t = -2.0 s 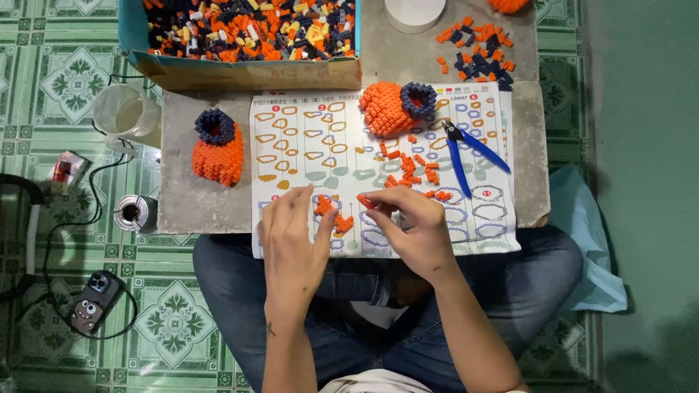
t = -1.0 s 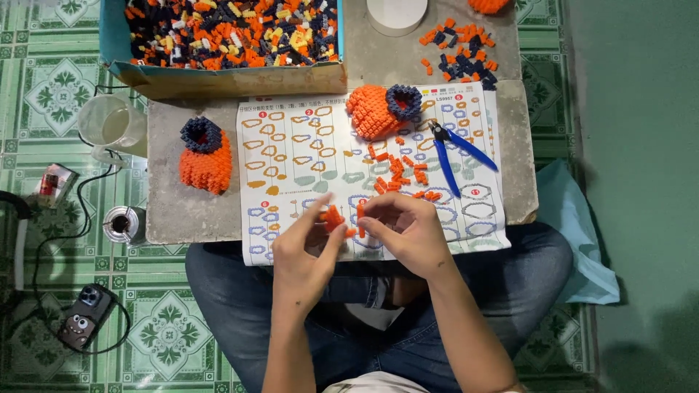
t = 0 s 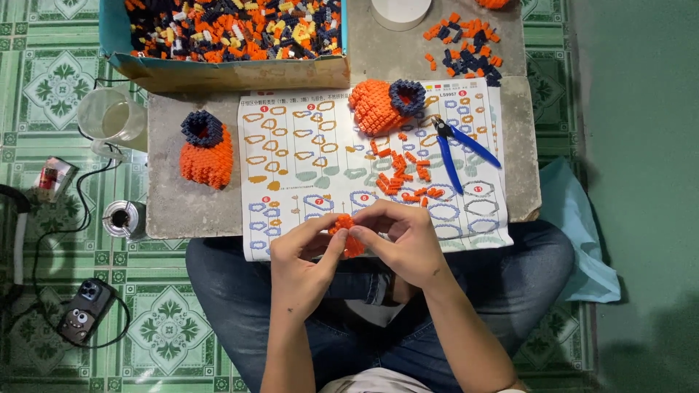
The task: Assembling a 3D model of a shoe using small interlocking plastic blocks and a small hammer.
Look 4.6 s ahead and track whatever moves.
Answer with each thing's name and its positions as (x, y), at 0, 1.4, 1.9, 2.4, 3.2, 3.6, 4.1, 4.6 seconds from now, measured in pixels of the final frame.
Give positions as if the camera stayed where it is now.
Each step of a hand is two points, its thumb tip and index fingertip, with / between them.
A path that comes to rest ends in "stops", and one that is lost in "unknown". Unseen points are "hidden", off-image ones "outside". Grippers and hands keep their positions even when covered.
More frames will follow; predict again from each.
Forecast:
flat orange block panel: (347, 235) (341, 230) (339, 221) (340, 220) (335, 217) (336, 222) (336, 232) (338, 207)
left hand: (347, 235)/(344, 213) (342, 228)/(347, 219) (343, 231)/(339, 206) (345, 230)/(341, 208) (338, 222)/(339, 209) (341, 226)/(337, 215) (346, 231)/(338, 222) (348, 214)/(326, 185)
right hand: (355, 234)/(350, 222) (347, 231)/(344, 228) (347, 232)/(343, 219) (348, 228)/(342, 215) (348, 222)/(342, 216) (346, 228)/(348, 216) (346, 236)/(346, 221) (393, 240)/(395, 223)

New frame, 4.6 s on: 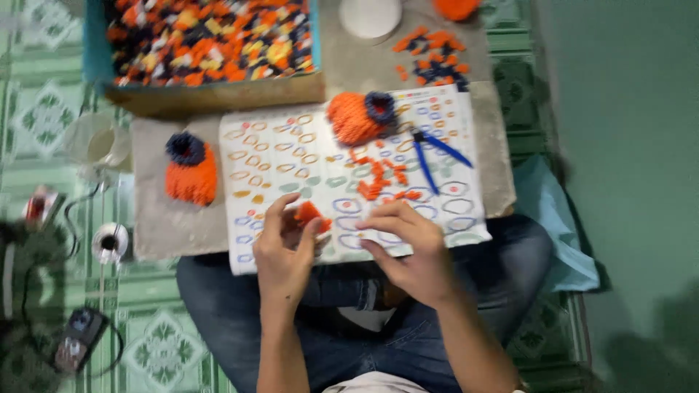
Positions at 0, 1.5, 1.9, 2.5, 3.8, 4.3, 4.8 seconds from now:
flat orange block panel: (311, 216) hidden hidden (328, 191) (335, 191) stops
small worn metal hammer: hidden hidden hidden (550, 138) (366, 205) (356, 201) (354, 189)
right hand: (365, 241)/(363, 225) (433, 40)/(438, 36) (478, 112)/(489, 98) (534, 182)/(555, 131) (392, 240)/(373, 202) (379, 228)/(359, 192) (380, 219)/(360, 181)

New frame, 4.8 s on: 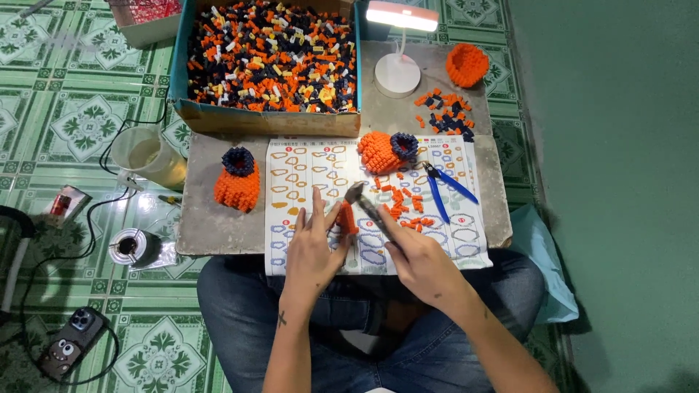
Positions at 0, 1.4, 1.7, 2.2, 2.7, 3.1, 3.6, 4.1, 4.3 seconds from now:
small worn metal hammer: (371, 212) (485, 247) (484, 249) (484, 245) (397, 193) (345, 169) (337, 165) (349, 171) (349, 171)
left hand: (351, 233)/(318, 187) (372, 216)/(375, 206) (369, 212)/(366, 215) (304, 238)/(302, 227) (218, 337)/(215, 335) (246, 331)/(207, 327) (243, 333)/(203, 320) (237, 333)/(198, 322) (238, 328)/(197, 315)
right hand: (392, 245)/(379, 205) (486, 278)/(472, 242) (490, 284)/(475, 241) (484, 281)/(478, 235) (421, 226)/(403, 179) (375, 186)/(354, 163) (369, 192)/(347, 166) (413, 196)/(389, 165) (428, 221)/(423, 188)

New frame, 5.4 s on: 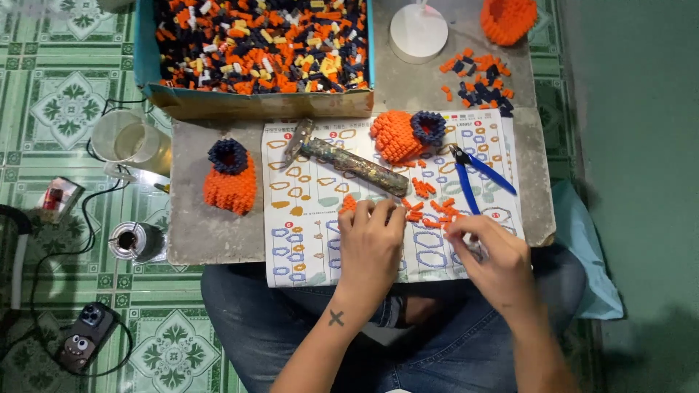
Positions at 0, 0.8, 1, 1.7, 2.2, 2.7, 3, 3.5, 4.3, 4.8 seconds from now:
narrow orange block strip: (447, 226) (404, 289) (397, 291) (398, 300) (395, 305) (394, 313) (394, 313) (361, 291) (374, 314) (374, 317)
left hand: (396, 222)/(405, 209) (395, 300)/(398, 285) (391, 301)/(391, 284) (395, 310)/(392, 294) (396, 317)/(390, 299) (398, 324)/(393, 306) (395, 324)/(391, 306) (363, 301)/(357, 287) (374, 321)/(365, 310) (378, 324)/(368, 312)
right hand: (448, 232)/(443, 233) (412, 302)/(419, 295) (402, 308)/(408, 298) (403, 311)/(408, 302) (401, 317)/(407, 309) (404, 325)/(406, 316) (404, 325)/(403, 314) (404, 207)/(410, 197) (394, 322)/(400, 318) (394, 323)/(399, 320)

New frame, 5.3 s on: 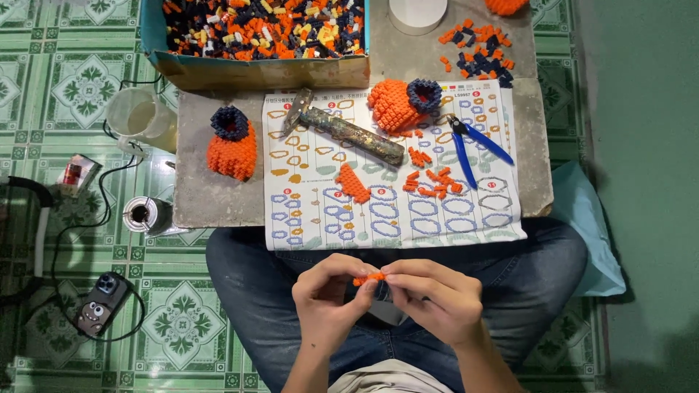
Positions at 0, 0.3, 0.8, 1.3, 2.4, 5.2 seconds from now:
flat orange block panel: (353, 183) (353, 183) (353, 183) (353, 183) (356, 174) (381, 189)
narrow orange block strip: (369, 278) (368, 276) (367, 271) (368, 269) (429, 250) hidden
left hand: (379, 287)/(367, 275) (381, 285)/(367, 269) (381, 280)/(367, 264) (382, 276)/(366, 261) (381, 210)/(365, 177) (383, 222)/(371, 180)
right hand: (387, 286)/(389, 278) (387, 290)/(387, 277) (385, 284)/(385, 271) (386, 284)/(386, 269) (432, 261)/(433, 239) unknown

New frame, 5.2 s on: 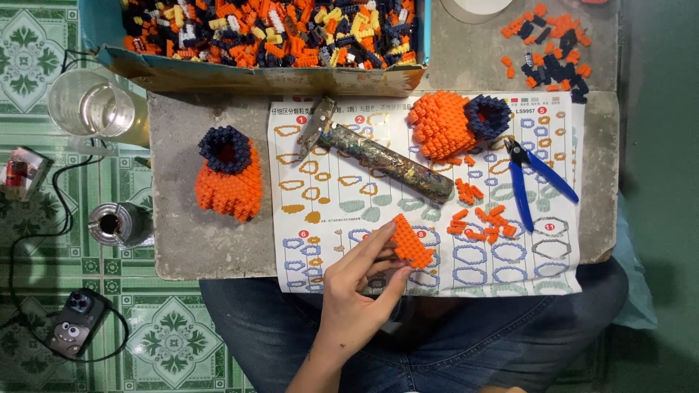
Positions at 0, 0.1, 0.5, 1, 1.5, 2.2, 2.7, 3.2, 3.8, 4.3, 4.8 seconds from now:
flat orange block panel: (410, 242) (409, 242) (411, 240) (408, 243) (391, 261) (399, 270) (400, 267) (398, 264) (395, 270) (384, 274) (383, 277)
narrow orange block strip: hidden hidden hidden hidden (434, 265) (417, 268) (414, 266) hidden hidden hidden hidden
left hand: (408, 276)/(394, 223) (408, 275)/(394, 223) (407, 273)/(393, 222) (405, 273)/(390, 225) (389, 276)/(382, 239) (398, 286)/(397, 248) (396, 285)/(395, 247) (395, 282)/(394, 246) (397, 279)/(395, 254) (402, 284)/(395, 269) (397, 283)/(397, 274)

